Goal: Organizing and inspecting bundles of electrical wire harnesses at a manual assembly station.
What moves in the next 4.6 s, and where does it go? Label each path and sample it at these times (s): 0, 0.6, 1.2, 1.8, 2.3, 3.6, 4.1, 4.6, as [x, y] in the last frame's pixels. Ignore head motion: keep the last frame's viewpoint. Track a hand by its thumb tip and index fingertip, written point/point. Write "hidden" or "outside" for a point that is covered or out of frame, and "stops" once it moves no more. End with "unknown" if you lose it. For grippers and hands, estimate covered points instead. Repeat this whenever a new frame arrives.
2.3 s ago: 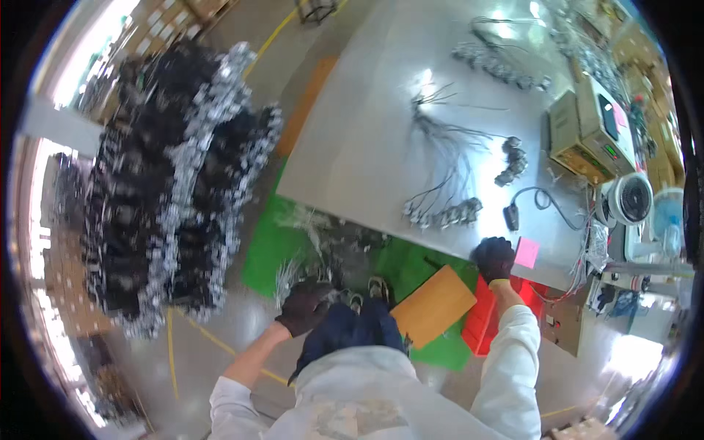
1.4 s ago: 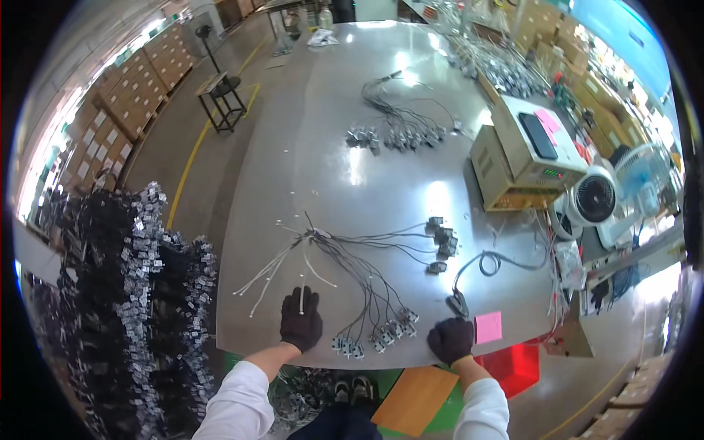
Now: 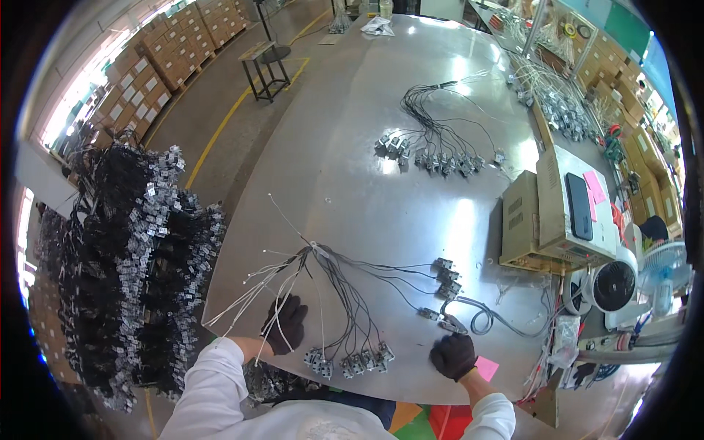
right hand: [433, 355]/[438, 353] [461, 334]/[464, 339] outside/[388, 434] [380, 428]/[382, 425] [387, 423]/[389, 419] [392, 376]/[397, 368] [417, 344]/[420, 334] [423, 335]/[426, 325]

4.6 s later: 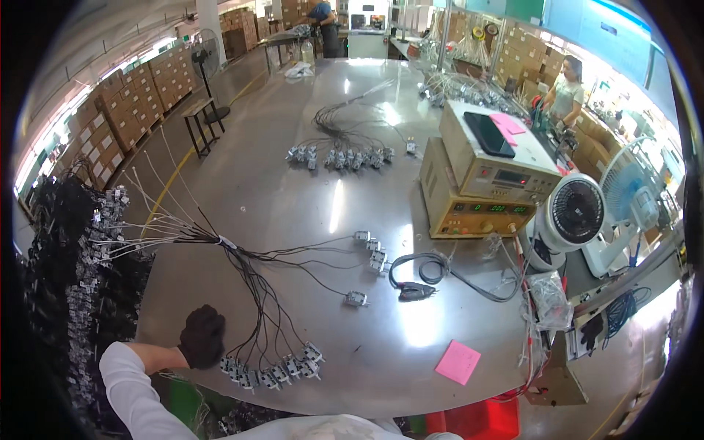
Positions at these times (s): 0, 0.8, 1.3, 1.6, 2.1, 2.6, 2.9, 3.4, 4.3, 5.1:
black wire harness bundle: [275, 288] [275, 288] [275, 288] [275, 288] [275, 288] [275, 288] [275, 288] [292, 314] [301, 293] [305, 307]
left hand: [215, 336]/[218, 319] [216, 331]/[218, 318] [213, 328]/[214, 316] [211, 324]/[213, 318] [219, 395]/[223, 386] [228, 351]/[233, 338] [231, 353]/[229, 337] [257, 266]/[238, 252] [255, 244]/[247, 233] [270, 244]/[256, 231]
right hand: [384, 354]/[384, 342] [398, 415]/[402, 405] [391, 392]/[396, 387] [317, 352]/[320, 347] [336, 439]/[332, 428] [346, 384]/[353, 363] [389, 353]/[382, 335] [356, 340]/[356, 331] [341, 289]/[338, 244] [292, 298]/[287, 270]

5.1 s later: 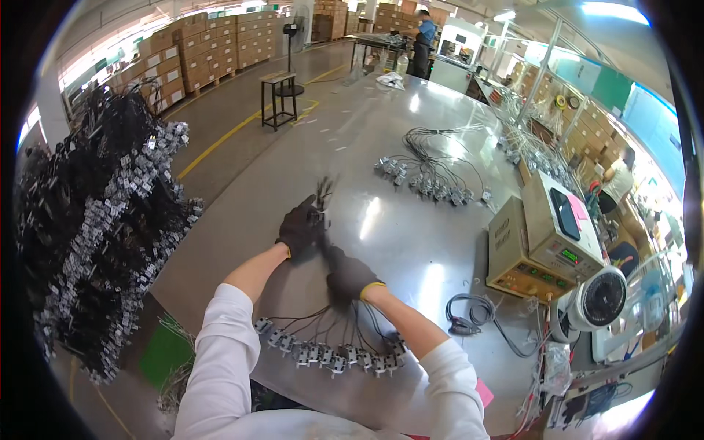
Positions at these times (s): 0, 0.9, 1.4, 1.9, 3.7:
black wire harness bundle: [334, 291] [411, 166] stops
white wire harness bundle: hidden hidden hidden [196, 391] outside
left hand: [325, 220]/[314, 203] [317, 196]/[317, 185] [236, 304]/[242, 286] [186, 391]/[179, 383] outside
right hand: [331, 278]/[333, 250] [349, 253]/[349, 246] [304, 271]/[306, 260] [220, 296]/[209, 290] [193, 307]/[190, 302]

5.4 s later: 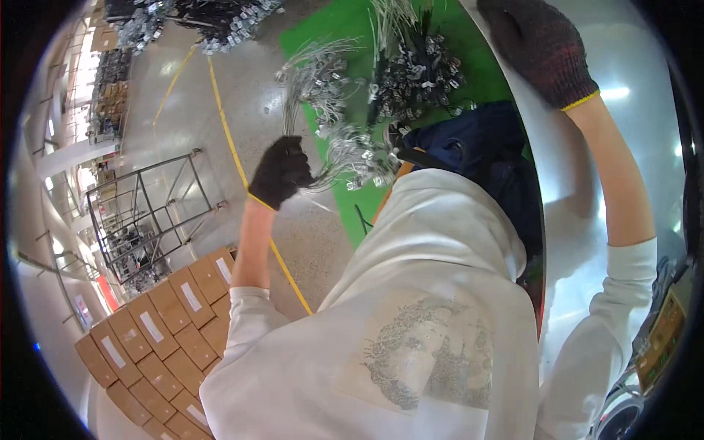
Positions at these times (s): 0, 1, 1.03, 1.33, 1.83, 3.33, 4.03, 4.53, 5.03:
white wire harness bundle: [319, 174] hidden hidden hidden [654, 78] [632, 83] [629, 66] [627, 59] [628, 69]

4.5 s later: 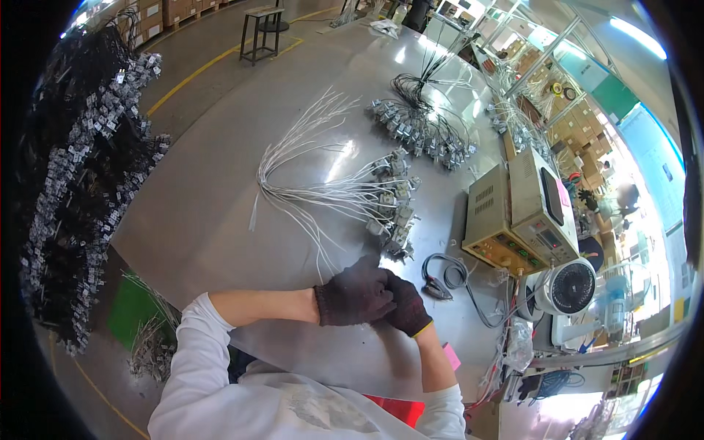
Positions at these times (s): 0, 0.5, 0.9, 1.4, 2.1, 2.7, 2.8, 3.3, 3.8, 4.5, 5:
white wire harness bundle: [330, 198] [337, 199] [331, 202] [327, 205] [325, 201] [329, 183] [323, 186] [329, 197] [327, 198] [335, 194] [366, 187]
left hand: [391, 305]/[387, 294] [383, 305]/[385, 289] [379, 308]/[374, 297] [370, 304]/[373, 275] [366, 288]/[375, 269] [372, 286]/[386, 254] [374, 284]/[389, 253] [366, 289]/[375, 255] [367, 292]/[368, 272] [369, 289]/[366, 269] [382, 276]/[386, 252]
right hand: [370, 304]/[376, 276] [400, 255]/[421, 229] [383, 264]/[405, 247] [368, 307]/[376, 280] [371, 267]/[381, 234] [379, 255]/[399, 217] [374, 260]/[395, 220] [377, 273]/[373, 255] [359, 261]/[342, 232] [362, 256]/[353, 231] [392, 248]/[388, 237]

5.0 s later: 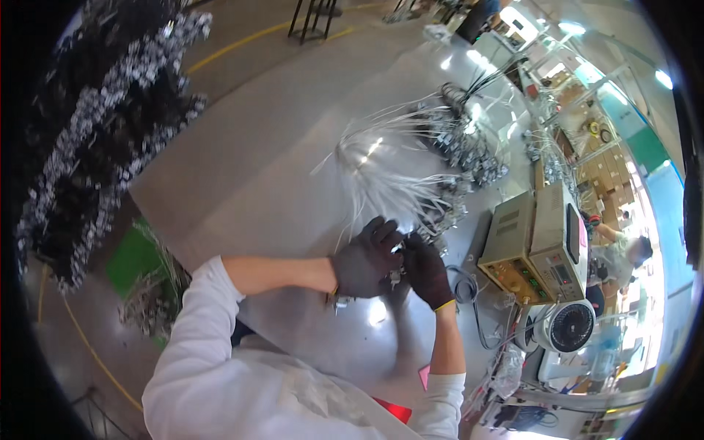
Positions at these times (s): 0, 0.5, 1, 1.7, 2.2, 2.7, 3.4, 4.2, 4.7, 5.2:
left hand: [390, 283]/[398, 260] [391, 283]/[400, 262] [378, 288]/[399, 262] [370, 289]/[388, 258] [390, 287]/[391, 258] [382, 284]/[387, 263] [384, 283]/[389, 262] [381, 285]/[393, 262] [375, 283]/[383, 264] [368, 278]/[381, 264]
right hand: [404, 257]/[403, 246] [429, 288]/[444, 273] [425, 289]/[435, 270] [404, 271]/[411, 247] [397, 269]/[409, 247] [391, 247]/[410, 233] [408, 276]/[411, 271] [424, 250]/[454, 222] [416, 252]/[441, 233] [390, 242]/[411, 227]

